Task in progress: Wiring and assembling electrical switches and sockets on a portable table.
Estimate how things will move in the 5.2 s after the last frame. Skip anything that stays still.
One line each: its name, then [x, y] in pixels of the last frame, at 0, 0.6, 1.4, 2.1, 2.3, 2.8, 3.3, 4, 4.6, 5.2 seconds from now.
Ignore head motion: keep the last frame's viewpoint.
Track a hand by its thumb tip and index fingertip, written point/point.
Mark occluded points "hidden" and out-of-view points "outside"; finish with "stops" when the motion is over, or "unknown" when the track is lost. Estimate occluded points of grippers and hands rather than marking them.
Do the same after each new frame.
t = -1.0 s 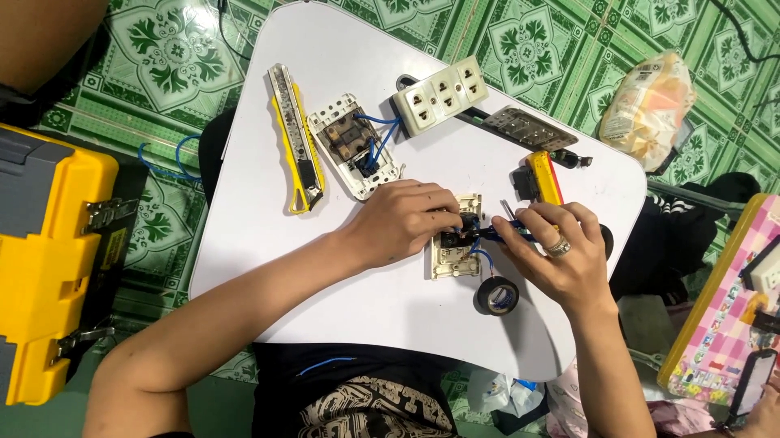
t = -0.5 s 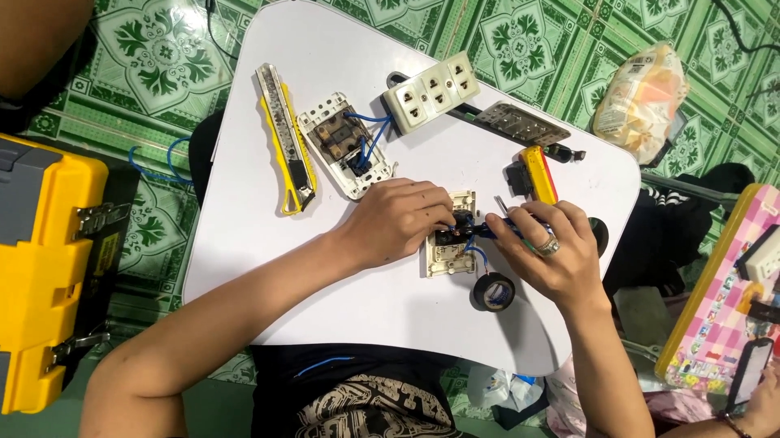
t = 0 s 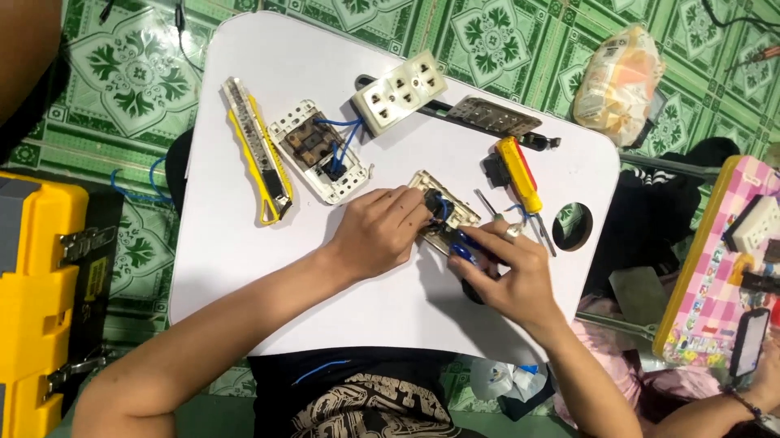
blue-handled pliers: [469, 247] [485, 251] [473, 243] [464, 253] [470, 249] [470, 246] [468, 246] [464, 253] [474, 234] [492, 220]
right hand: [456, 258]/[464, 230] [464, 256]/[479, 220] [458, 245]/[466, 217] [453, 256]/[470, 229] [455, 250]/[469, 219] [454, 245]/[471, 220] [454, 244]/[473, 225] [453, 257]/[471, 233] [471, 246]/[471, 219] [486, 227]/[469, 217]

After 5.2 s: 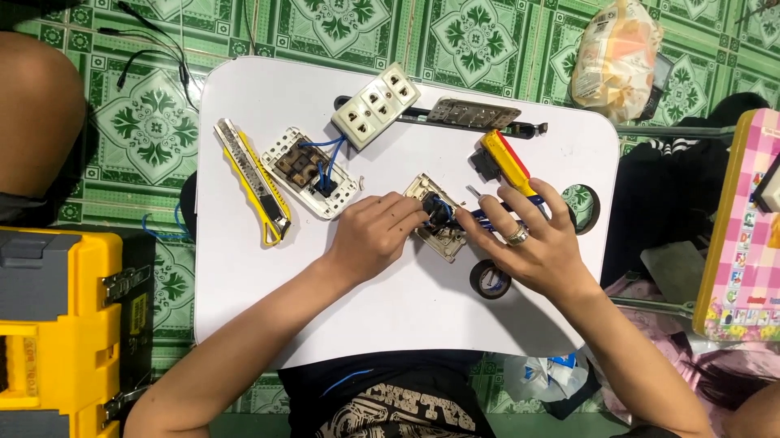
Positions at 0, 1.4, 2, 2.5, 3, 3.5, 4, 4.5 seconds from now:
blue-handled pliers: [484, 214] [489, 241] [463, 243] [457, 242] [521, 228] [520, 240] [543, 231] [543, 231]
left hand: [421, 215]/[421, 220] [427, 219]/[423, 221] [426, 219]/[420, 223] [425, 218]/[422, 223] [422, 220]/[428, 219] [431, 225]/[436, 227] [438, 230]/[439, 227] [423, 224]/[430, 232]
right hand: [479, 221]/[459, 214] [476, 243]/[475, 223] [444, 237]/[441, 226] [441, 236]/[440, 227] [497, 227]/[509, 202] [513, 247]/[524, 221] [453, 231]/[451, 183] [445, 230]/[447, 191]

